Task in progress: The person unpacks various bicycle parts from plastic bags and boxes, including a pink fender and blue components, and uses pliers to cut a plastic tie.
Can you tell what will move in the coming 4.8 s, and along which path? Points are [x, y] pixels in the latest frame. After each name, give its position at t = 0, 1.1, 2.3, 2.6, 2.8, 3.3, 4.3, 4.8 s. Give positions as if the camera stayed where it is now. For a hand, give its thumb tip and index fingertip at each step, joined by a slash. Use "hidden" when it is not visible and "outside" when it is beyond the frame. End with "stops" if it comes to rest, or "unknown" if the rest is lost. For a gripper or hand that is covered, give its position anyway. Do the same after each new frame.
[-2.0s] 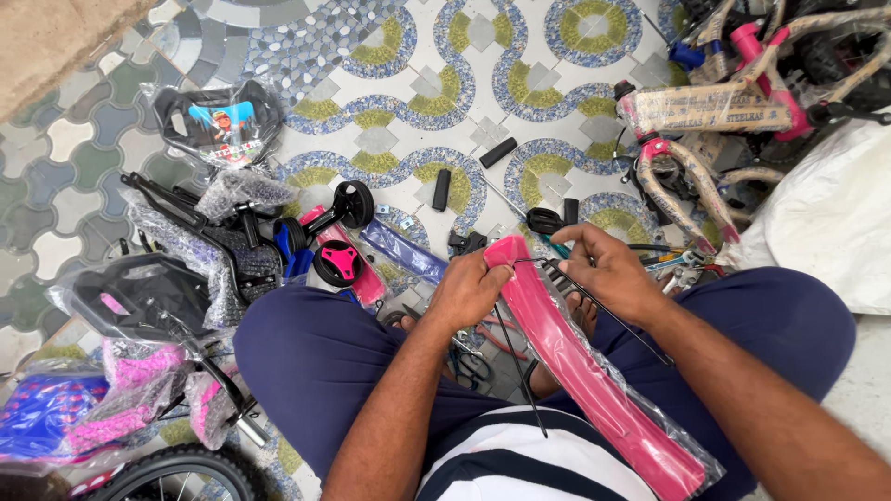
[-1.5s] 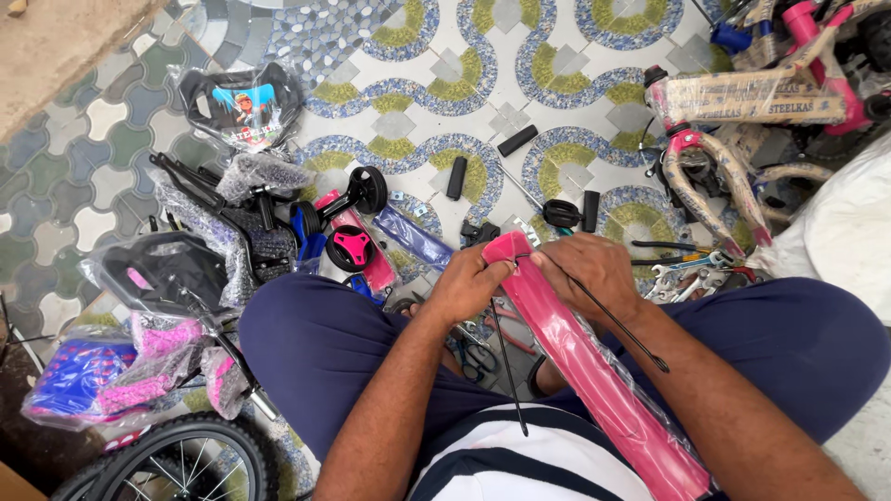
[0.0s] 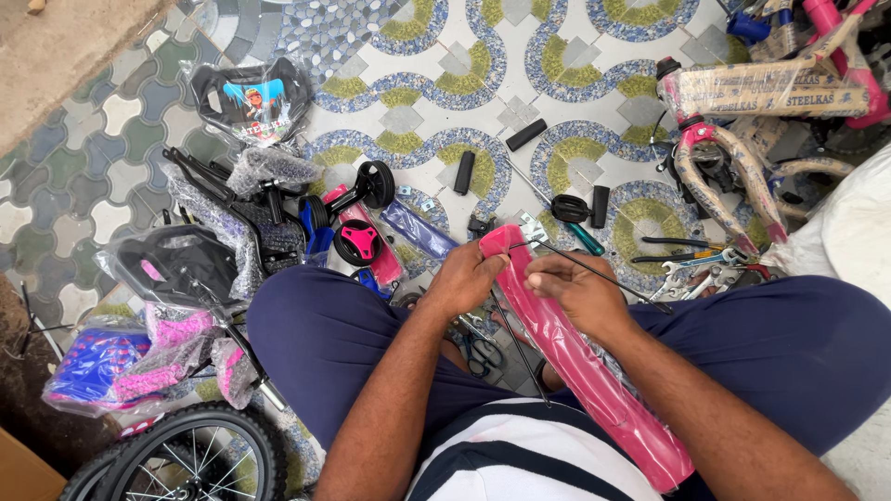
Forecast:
pink plastic-wrapped fender with wire stay: [578, 362] [574, 369] [553, 348] [549, 347] [551, 351] [570, 365] stops
left hand: [502, 257]/[500, 258] [507, 264]/[498, 270] [517, 263]/[507, 271] [517, 266]/[508, 271] [516, 266]/[508, 270] [516, 266]/[503, 276] [518, 267]/[506, 281] [521, 270]/[507, 283]

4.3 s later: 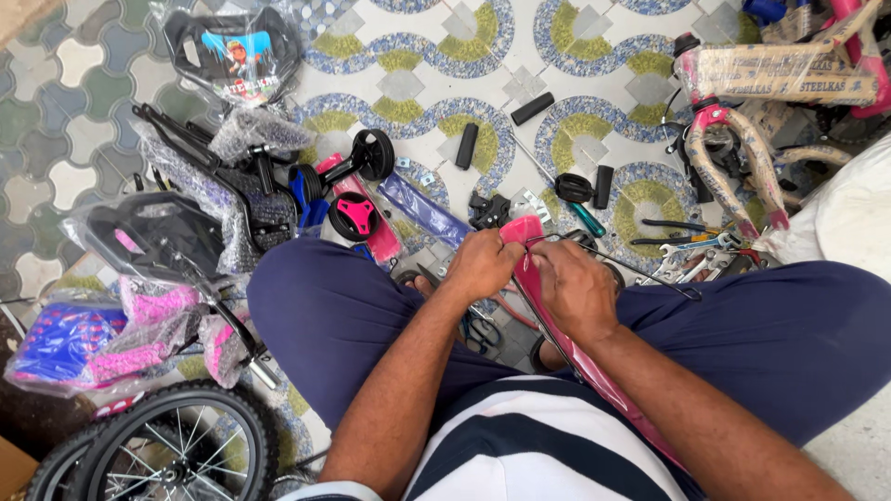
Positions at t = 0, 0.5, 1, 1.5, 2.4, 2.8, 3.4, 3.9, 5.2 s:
pink plastic-wrapped fender with wire stay: [571, 351] [571, 351] [574, 354] [574, 354] [577, 357] [580, 358] [585, 360] [589, 361] [590, 355]
left hand: [519, 245]/[504, 258] [521, 247]/[505, 260] [523, 250]/[507, 262] [523, 250]/[504, 263] [526, 253]/[522, 261] [528, 257]/[519, 267] [526, 256]/[508, 269] [526, 256]/[512, 269] [522, 247]/[540, 232]
right hand: [538, 262]/[536, 255] [533, 261]/[531, 250] [535, 268]/[541, 265] [536, 262]/[537, 255] [535, 264]/[537, 252] [538, 265]/[541, 252] [542, 272]/[539, 257] [543, 283]/[544, 262] [543, 256]/[547, 245]

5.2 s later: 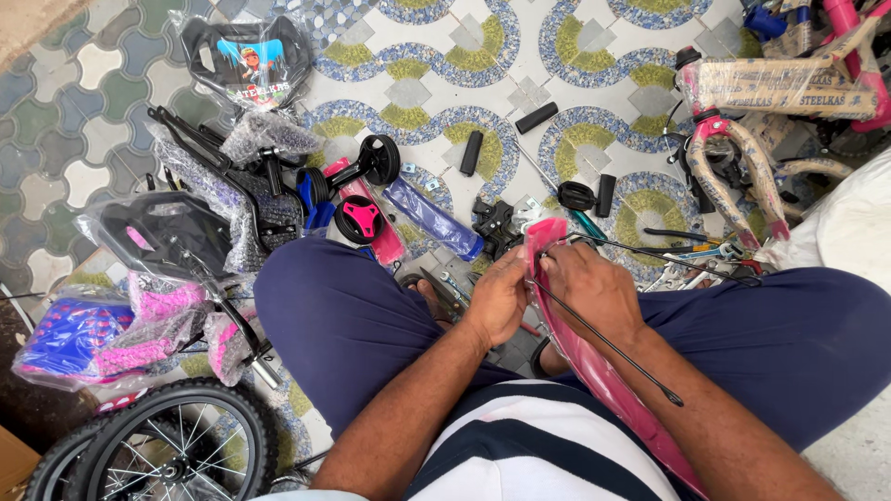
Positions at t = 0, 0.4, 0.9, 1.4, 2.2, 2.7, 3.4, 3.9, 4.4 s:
pink plastic-wrapped fender with wire stay: [592, 365] [573, 367] [568, 369] [573, 377] [575, 379] [570, 375] [573, 374] [574, 367] [540, 262]
left hand: [524, 256]/[543, 242] [510, 270]/[518, 263] [490, 278]/[485, 266] [495, 280]/[483, 283] [495, 279]/[486, 279] [497, 281]/[480, 280] [499, 282]/[482, 284] [496, 275]/[479, 278] [489, 245]/[501, 216]
right hand: [545, 265]/[549, 254] [524, 275]/[527, 264] [531, 318]/[519, 269] [492, 329]/[540, 258] [514, 297]/[518, 287] [515, 295]/[516, 287] [522, 299]/[518, 284] [516, 303]/[520, 277] [525, 334]/[535, 260]

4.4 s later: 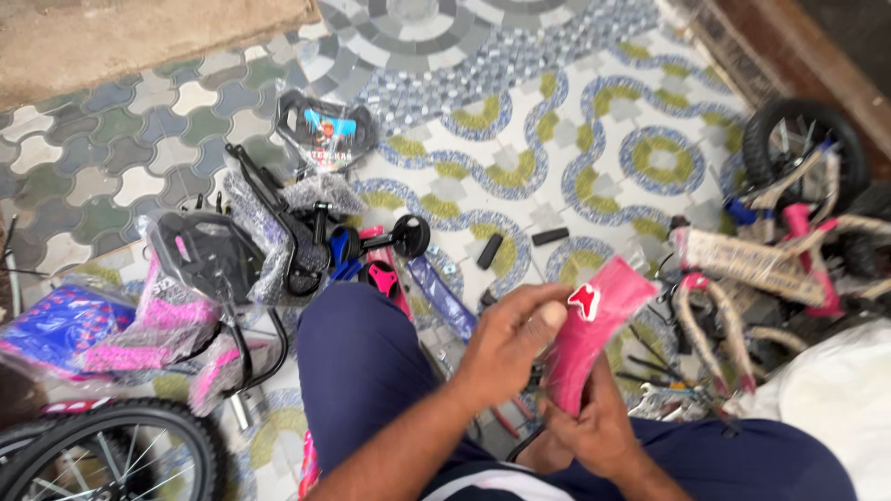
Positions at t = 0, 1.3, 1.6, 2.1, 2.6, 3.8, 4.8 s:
pink plastic-wrapped fender with wire stay: [582, 341] [513, 411] [518, 390] [487, 331] [481, 304] [522, 330] [545, 358]
pink-handled pliers: [504, 413] [504, 413] [504, 413] [504, 413] hidden [597, 373] [590, 291]
left hand: [561, 312]/[566, 292] [502, 364]/[497, 298] [500, 361]/[498, 291] [443, 297]/[436, 257] [451, 296]/[426, 241] [490, 329]/[478, 270] [507, 336]/[501, 283]
right hand: [545, 407]/[565, 341] [517, 450]/[590, 357] [513, 446]/[558, 327] [647, 325]/[676, 294] [488, 397]/[491, 398] [604, 409]/[588, 364] [627, 359]/[601, 306]

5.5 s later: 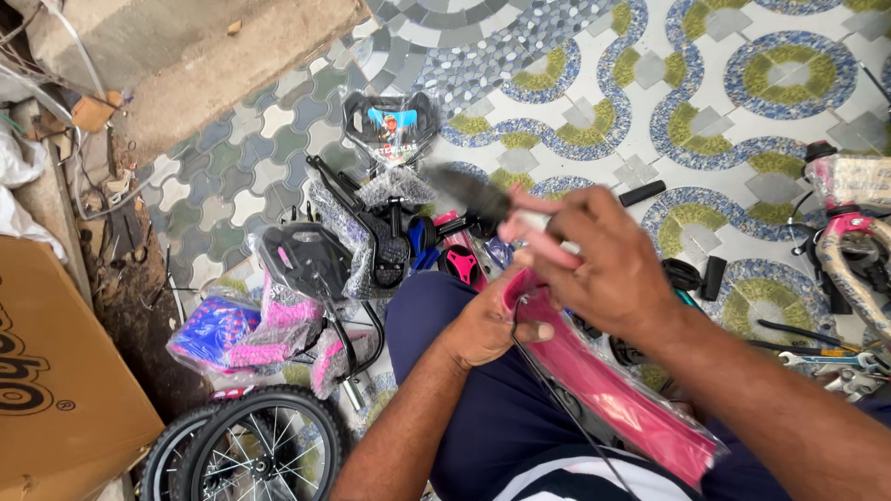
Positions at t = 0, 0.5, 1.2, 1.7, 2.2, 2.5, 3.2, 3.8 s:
pink plastic-wrapped fender with wire stay: [599, 387] [573, 350] [564, 343] [560, 344] [556, 344] [558, 346] [562, 358] [562, 361]
pink-handled pliers: [518, 220] [614, 342] [591, 332] [587, 333] [585, 334] [587, 332] [585, 349] [584, 348]
left hand: [554, 336]/[559, 278] [537, 333]/[529, 272] [549, 343]/[541, 281] [545, 343]/[541, 282] [541, 344]/[537, 282] [539, 339]/[533, 276] [547, 348]/[541, 289] [544, 349]/[542, 288]
right hand: [535, 263]/[526, 221] [651, 416]/[628, 344] [640, 423]/[636, 373] [636, 421]/[632, 366] [626, 407]/[619, 364] [627, 411]/[610, 342] [622, 427]/[599, 371] [625, 433]/[598, 352]

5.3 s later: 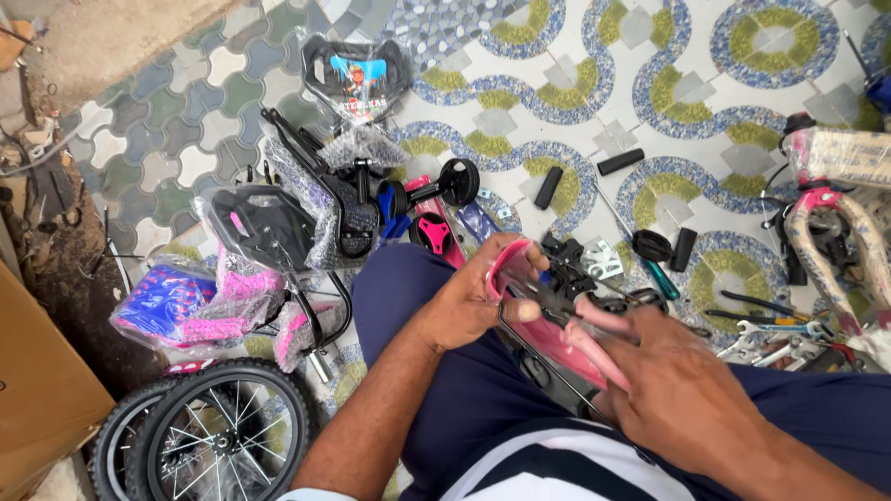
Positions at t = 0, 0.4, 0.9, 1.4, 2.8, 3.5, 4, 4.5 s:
pink plastic-wrapped fender with wire stay: [548, 338] [554, 343] [553, 345] [551, 350] [618, 319] [599, 313] [543, 316] [539, 299]
pink-handled pliers: [574, 321] [574, 326] [574, 321] [580, 326] [739, 269] [667, 276] [726, 298] [549, 336]
left hand: [534, 312]/[535, 249] [532, 312]/[534, 249] [528, 308]/[532, 245] [537, 301]/[534, 238] [637, 363]/[607, 310] [614, 382]/[595, 273] [468, 358]/[446, 290] [473, 349]/[444, 300]
right hand: [604, 400]/[585, 344] [599, 391]/[588, 357] [604, 387]/[597, 354] [606, 377]/[588, 348] [686, 326]/[680, 336] [624, 329]/[618, 322] [691, 344]/[685, 280] [591, 390]/[550, 343]

